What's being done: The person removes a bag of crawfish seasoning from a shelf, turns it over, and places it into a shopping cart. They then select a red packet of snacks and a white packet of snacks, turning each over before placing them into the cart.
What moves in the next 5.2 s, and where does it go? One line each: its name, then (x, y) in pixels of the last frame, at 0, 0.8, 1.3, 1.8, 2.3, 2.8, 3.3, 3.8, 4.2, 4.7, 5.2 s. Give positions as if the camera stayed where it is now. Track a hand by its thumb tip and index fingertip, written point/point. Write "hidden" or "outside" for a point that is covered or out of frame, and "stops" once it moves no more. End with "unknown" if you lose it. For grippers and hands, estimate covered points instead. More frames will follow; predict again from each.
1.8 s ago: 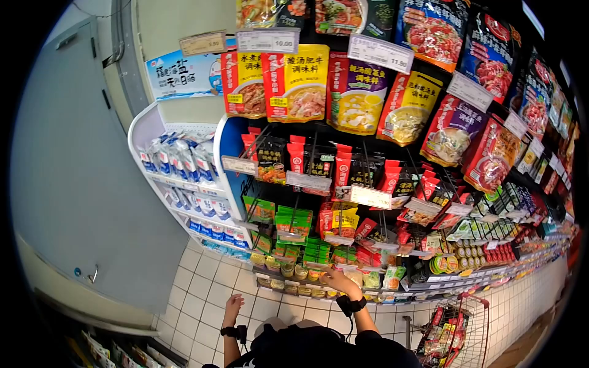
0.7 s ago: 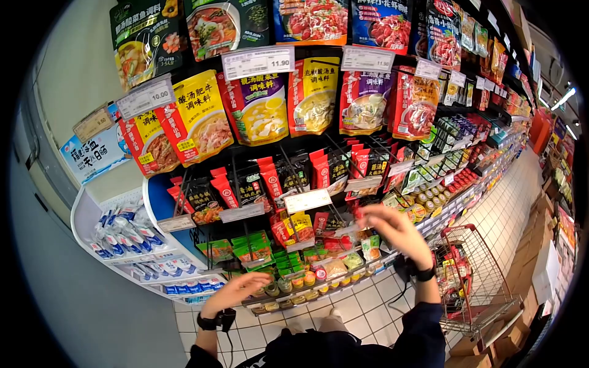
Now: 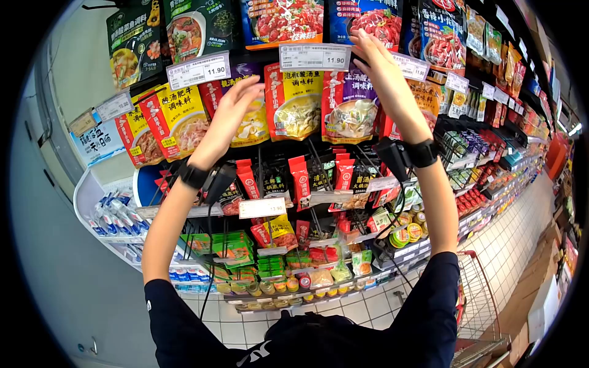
black and blue garlic crawfish seasoning bag: (283, 20) (283, 20) (283, 20) (292, 8) outside outside outside outside outside outside outside
left hand: (258, 88)/(261, 76) (265, 37)/(270, 38) (266, 41)/(270, 40) (270, 28)/(264, 31) (266, 14)/(267, 18) (260, 6)/(259, 10) (250, 6)/(250, 7) (231, 10)/(237, 11) (228, 9)/(233, 10) outside/(215, 1) outside
right hand: (364, 35)/(353, 30) (328, 43)/(317, 38) (324, 51)/(318, 52) (332, 52)/(327, 54) (356, 37)/(332, 40) (373, 25)/(348, 20) (391, 18)/(371, 5) (387, 16)/outside (385, 15)/outside outside outside

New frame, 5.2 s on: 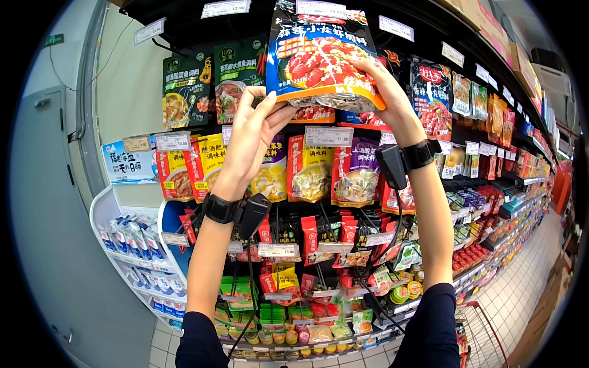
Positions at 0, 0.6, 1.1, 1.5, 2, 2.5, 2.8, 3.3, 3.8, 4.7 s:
black and blue garlic crawfish seasoning bag: (322, 55) (336, 149) (335, 230) (354, 283) (383, 331) outside hidden hidden hidden hidden
left hand: (272, 92)/(273, 94) (280, 211)/(278, 213) (282, 286)/(276, 288) (290, 329)/(284, 327) (302, 362)/(296, 359) outside outside unknown
right hand: (358, 56)/(348, 56) (359, 180)/(362, 165) (349, 273)/(360, 253) (363, 324)/(377, 308) outside/(395, 357) outside unknown

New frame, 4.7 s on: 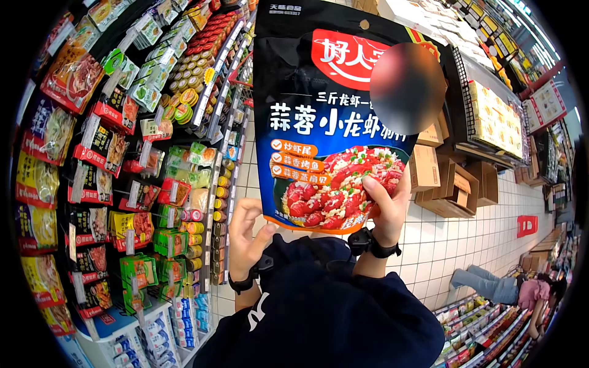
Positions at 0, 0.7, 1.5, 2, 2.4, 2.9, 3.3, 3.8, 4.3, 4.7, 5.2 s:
black and blue garlic crawfish seasoning bag: (342, 116) (259, 90) (263, 54) (282, 35) (284, 31) (279, 13) (279, 8) (291, 14) (288, 9) (290, 7) (288, 15)
left hand: (278, 220)/(268, 204) (222, 181)/(222, 168) (227, 117)/(227, 108) (249, 70)/(249, 69) (253, 62)/(253, 62) (255, 28)/(257, 24) (263, 17)/(264, 15) (273, 19)/(275, 17) (271, 14)/(273, 12) (269, 9)/(273, 10) (265, 10)/(268, 13)
right hand: (370, 173)/(381, 148) (262, 152)/(290, 115) (266, 110)/(287, 74) (289, 70)/(304, 47) (288, 51)/(303, 37) (280, 26)/(297, 18) (279, 16)/(297, 12) (288, 18)/(303, 15) (283, 16)/(304, 14) (285, 15)/(306, 13) (294, 23)/(310, 23)

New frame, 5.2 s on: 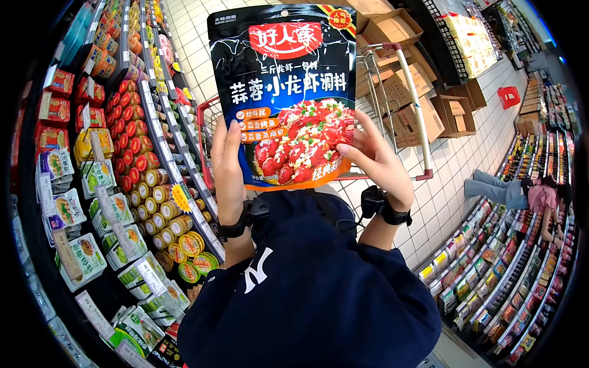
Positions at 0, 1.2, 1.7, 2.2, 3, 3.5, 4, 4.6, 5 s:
black and blue garlic crawfish seasoning bag: (285, 97) (281, 137) (279, 148) stops
red-rimmed wire shopping cart: (373, 106) (314, 125) (319, 125) (318, 123) (312, 123) (310, 124) (313, 129) (304, 123) (297, 130)
left hand: (234, 121)/(230, 105) (268, 140)/(270, 137) (293, 169)/(289, 161) (298, 164)/(293, 167) (363, 168)/(354, 164) (352, 168)/(345, 160) (363, 166)/(353, 157) (402, 173)/(392, 181) (416, 180)/(409, 184)
right hand: (343, 147)/(349, 110) (391, 141)/(395, 139) (393, 138)/(395, 139) (392, 153)/(398, 141) (420, 179)/(419, 173) (431, 165)/(428, 163) (423, 119)/(418, 116) (399, 50)/(393, 41) (399, 40)/(396, 41)

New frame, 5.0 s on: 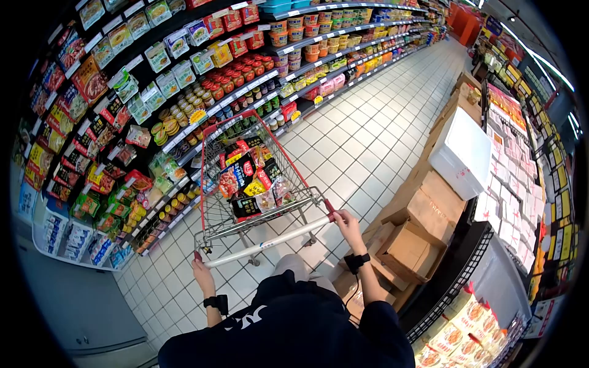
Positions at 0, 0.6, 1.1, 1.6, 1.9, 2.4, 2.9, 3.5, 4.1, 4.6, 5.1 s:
red-rimmed wire shopping cart: (253, 184) (253, 182) (235, 192) stops
left hand: (198, 258)/(198, 257) (225, 170)/(230, 166) (294, 97)/(328, 113) (391, 135)/(385, 129) (388, 132)/(388, 132) (347, 131)/(341, 129) (302, 106)/(297, 106) (290, 109)/(284, 111) (296, 74)/(291, 74) (284, 74)/(280, 76) (255, 24)/(253, 24)
right hand: (336, 212)/(336, 212) (337, 209)/(340, 205) (350, 180)/(352, 182) (383, 151)/(378, 149) (397, 142)/(388, 135) (395, 117)/(392, 109) (359, 39)/(354, 33) (340, 2)/outside outside (304, 1)/outside (264, 13)/(262, 10)

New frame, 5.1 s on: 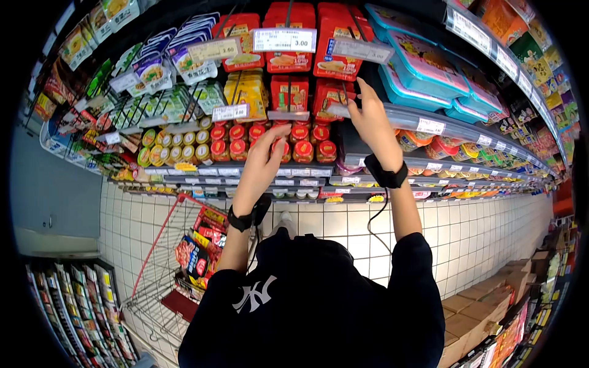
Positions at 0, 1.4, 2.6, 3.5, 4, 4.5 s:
red snack packet with blue label: (338, 53) (349, 85) (361, 184) (257, 229) (182, 261) (185, 249)
left hand: (284, 139)/(287, 126) (322, 84)/(316, 87) (339, 218)/(335, 216) (244, 274)/(237, 264) (180, 288)/(176, 282) (181, 266)/(181, 264)
right hand: (352, 100)/(357, 80) (355, 87)/(355, 89) (378, 202)/(375, 189) (266, 256)/(260, 228) (186, 274)/(176, 256) (187, 254)/(188, 249)

